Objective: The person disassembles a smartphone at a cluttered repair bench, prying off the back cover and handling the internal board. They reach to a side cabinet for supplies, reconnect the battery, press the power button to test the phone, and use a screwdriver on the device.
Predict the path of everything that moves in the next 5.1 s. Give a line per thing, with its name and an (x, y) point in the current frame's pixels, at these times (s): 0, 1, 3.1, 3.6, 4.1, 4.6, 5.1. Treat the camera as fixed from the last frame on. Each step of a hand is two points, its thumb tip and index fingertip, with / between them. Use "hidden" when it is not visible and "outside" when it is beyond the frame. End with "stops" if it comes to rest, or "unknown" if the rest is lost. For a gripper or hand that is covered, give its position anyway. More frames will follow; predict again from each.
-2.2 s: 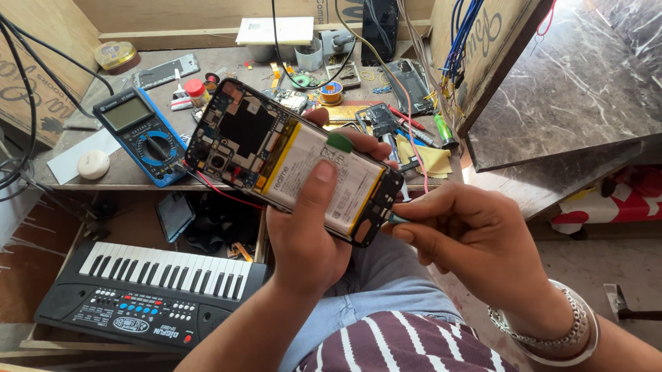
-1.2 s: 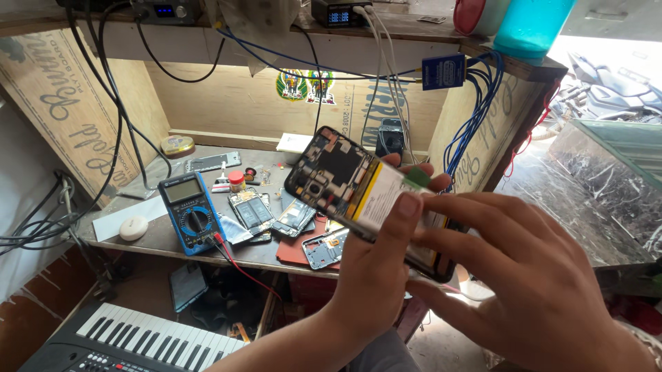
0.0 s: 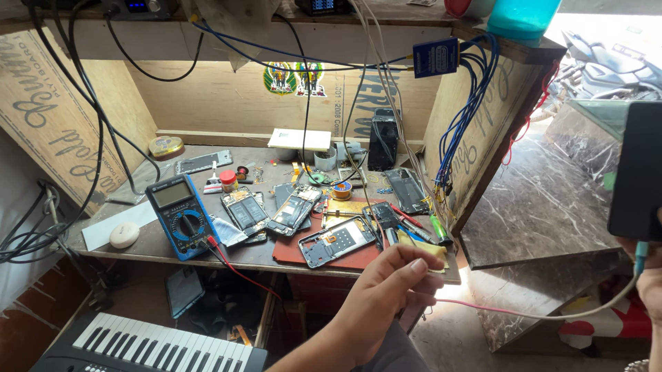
opened smartphone with white and yellow battery: (639, 172) (614, 168) hidden hidden hidden hidden hidden
pink charging cable with teal plug: (507, 312) (479, 338) (403, 165) (403, 166) (414, 190) stops
left hand: (418, 264)/(430, 263) (342, 318)/(352, 314) (350, 325)/(356, 324) (349, 325)/(355, 324) (348, 331)/(354, 329) (315, 316)/(321, 308) (307, 281)/(304, 267)
right hand: (628, 228)/(619, 222) (654, 204)/(635, 190) outside/(409, 11) (421, 13)/(430, 19) (487, 48)/(492, 45) (434, 292)/(431, 277) (403, 274)/(407, 261)

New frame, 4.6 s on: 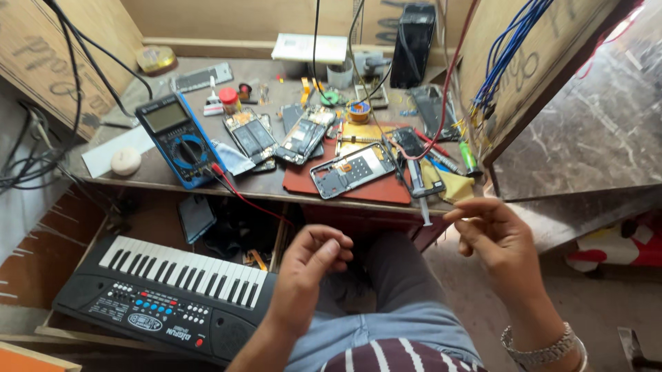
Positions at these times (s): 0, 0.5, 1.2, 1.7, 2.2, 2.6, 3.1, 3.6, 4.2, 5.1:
opened black smartphone with exposed board: (305, 135) (305, 135) (305, 135) (305, 135) (310, 134) (305, 130) (277, 172) (301, 216) (320, 235) (318, 237)
black phone inner back frame: (417, 162) (417, 162) (417, 162) (417, 162) (417, 162) (417, 162) (417, 162) (417, 162) (411, 160) (407, 146)
left hand: (332, 245)/(338, 237) (322, 209)/(319, 194) (339, 205)/(335, 191) (317, 156)/(294, 116) (312, 163)/(288, 117) (310, 157)/(279, 109) (293, 203)/(259, 163) (311, 250)/(297, 207) (326, 258)/(312, 216) (323, 253)/(309, 214)
right hand: (461, 222)/(459, 207) (427, 202)/(432, 189) (408, 203)/(435, 158) (415, 191)/(433, 158) (420, 195)/(436, 167) (420, 199)/(435, 175) (408, 218)/(411, 205) (455, 172)/(455, 163) (401, 195)/(426, 154) (401, 174)/(426, 132)

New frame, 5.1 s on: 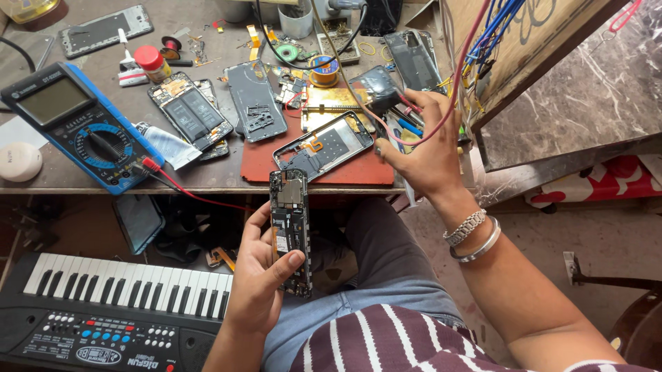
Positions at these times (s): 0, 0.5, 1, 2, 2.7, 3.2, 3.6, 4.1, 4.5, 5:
opened black smartphone with exposed board: (291, 232) (293, 189) (293, 164) (307, 170) (312, 171) (312, 174) (312, 177) (320, 197) (336, 215) (338, 218)
black phone inner back frame: (387, 112) (316, 109) (325, 113) stops
clear plastic syringe: (407, 181) (407, 181) (407, 181) (407, 181) (404, 154) (429, 120) stops
metal tweezers: hidden hidden hidden hidden hidden (415, 148) (412, 144) (462, 158) (434, 177) (425, 186)
left hand: (300, 254)/(277, 202) (298, 202)/(271, 165) (295, 175)/(269, 143) (301, 181)/(289, 154) (304, 183)/(292, 155) unknown
right hand: (380, 145)/(408, 93) (318, 142)/(340, 91) (373, 127)/(378, 95) (404, 102)/(400, 92) (400, 160)/(410, 141) (427, 122)/(441, 119) (411, 153)/(414, 140) (463, 154)/(459, 145) (429, 187)/(430, 170) (417, 189)/(433, 173)

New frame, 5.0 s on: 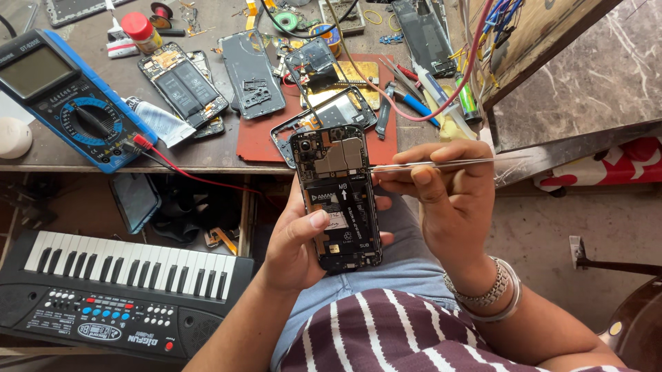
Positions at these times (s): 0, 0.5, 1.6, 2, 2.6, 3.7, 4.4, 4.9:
opened black smartphone with exposed board: (336, 197) (335, 198) (340, 206) (346, 209) (345, 213) stops
metal tweezers: (432, 164) (435, 169) (454, 143) (405, 151) (403, 154) (422, 167) (421, 174) (422, 174)
left hand: (321, 213)/(343, 156) (331, 221)/(331, 156) (336, 200)/(342, 162) (338, 188)/(348, 166) (339, 189)/(354, 175) (349, 205)/(357, 185) (352, 208)/(360, 187) (352, 209)/(359, 196)
right hand: (424, 168)/(442, 151) (416, 173)/(436, 155) (444, 151)/(437, 141) (384, 169)/(371, 154) (375, 172)/(373, 172) (390, 191)/(380, 173) stops

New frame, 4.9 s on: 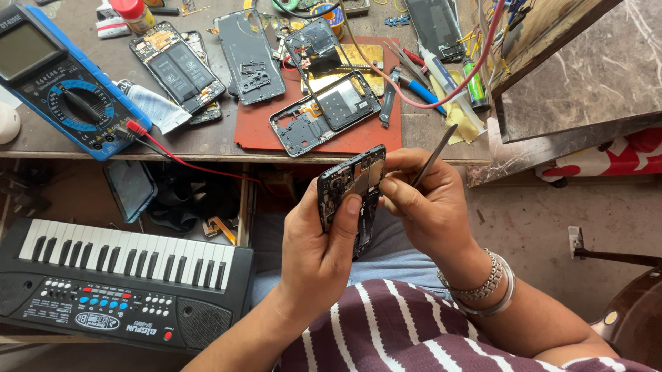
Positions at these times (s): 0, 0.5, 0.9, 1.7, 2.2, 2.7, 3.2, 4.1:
metal tweezers: (428, 163) (432, 156) (434, 153) (421, 150) (416, 151) (416, 152) (408, 151) (410, 153)
left hand: (355, 198)/(362, 184) (357, 193)/(363, 181) (356, 191)/(364, 174) (331, 171)/(345, 155) (330, 169)/(345, 157) (334, 174)/(348, 161) (343, 184)/(353, 169) (347, 188)/(358, 171)
right hand: (389, 183)/(386, 162) (391, 179)/(386, 157) (389, 175)/(384, 156) (385, 180)/(371, 148) (379, 185)/(368, 150) (382, 182)/(372, 154) (376, 186)/(377, 161) (375, 183)/(380, 161)

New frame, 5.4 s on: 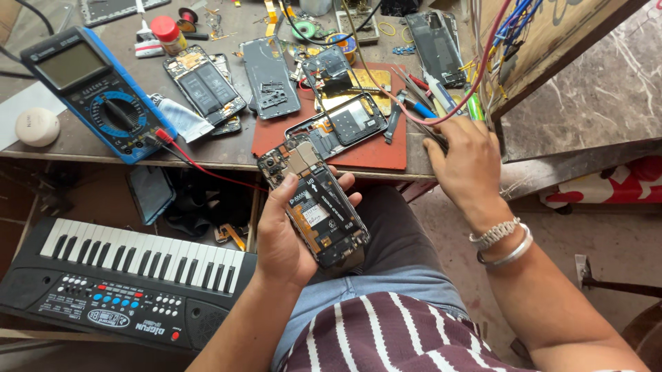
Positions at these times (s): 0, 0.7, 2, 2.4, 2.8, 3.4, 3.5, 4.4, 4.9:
opened black smartphone with exposed board: (313, 204) (303, 203) (303, 198) (304, 202) (308, 201) (310, 203) (310, 203) (303, 200) (286, 191)
black phone inner back frame: (341, 93) (335, 86) (285, 192) (293, 202) (295, 203) (296, 205) (296, 205) (294, 201) (277, 192)
left hand: (287, 177)/(327, 169) (273, 180)/(313, 169) (233, 183)/(295, 155) (246, 182)/(311, 158) (262, 181)/(312, 164) (270, 184)/(316, 166) (272, 184)/(316, 166) (289, 187)/(304, 153) (269, 192)/(281, 140)
right hand: (425, 142)/(432, 127) (332, 130)/(347, 81) (319, 244)/(320, 180) (316, 253)/(316, 191) (312, 249)/(309, 191) (311, 245)/(299, 191) (313, 245)/(299, 191) (337, 221)/(339, 165) (350, 222)/(329, 226)

